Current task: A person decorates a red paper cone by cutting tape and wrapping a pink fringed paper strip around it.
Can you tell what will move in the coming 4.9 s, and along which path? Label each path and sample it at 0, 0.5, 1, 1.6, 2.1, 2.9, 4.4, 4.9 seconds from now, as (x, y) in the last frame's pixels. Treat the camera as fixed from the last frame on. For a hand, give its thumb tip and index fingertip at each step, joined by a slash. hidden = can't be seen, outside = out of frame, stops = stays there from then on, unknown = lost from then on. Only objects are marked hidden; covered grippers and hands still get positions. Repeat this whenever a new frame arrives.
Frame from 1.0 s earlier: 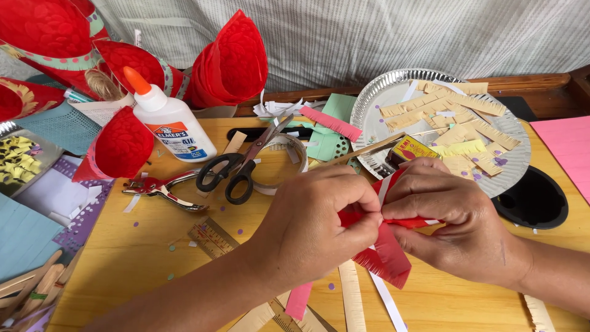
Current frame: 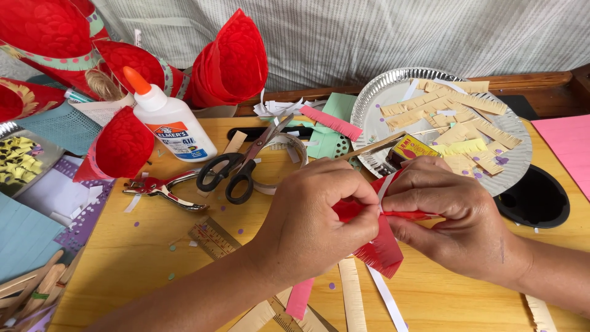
red paper cone: (376, 201) (377, 201) (387, 196) (386, 197) (387, 198) (386, 199) (382, 200) (379, 205)
dark pink fringed paper strip: (383, 251) (385, 252) (381, 250) (382, 256) (379, 257) (381, 257) (383, 259) (389, 261)
left hand: (366, 205)/(368, 213) (367, 205)/(367, 212) (363, 189)/(352, 215) (363, 187)/(355, 219) (365, 191)/(357, 219) (362, 191)/(352, 219) (356, 206)/(353, 222) (361, 220)/(357, 227)
right hand: (383, 227)/(375, 213) (382, 226)/(372, 214) (383, 225)/(378, 215) (379, 225)/(374, 215) (378, 227)/(372, 221) (377, 228)/(370, 223) (378, 233)/(372, 229) (379, 235)/(370, 231)

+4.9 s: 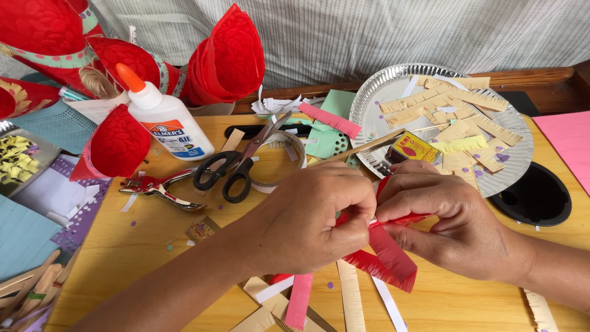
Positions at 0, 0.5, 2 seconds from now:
dark pink fringed paper strip: (389, 260) (386, 259) (378, 272)
left hand: (361, 218)/(357, 225) (359, 227)/(353, 234) (360, 230)/(351, 230)

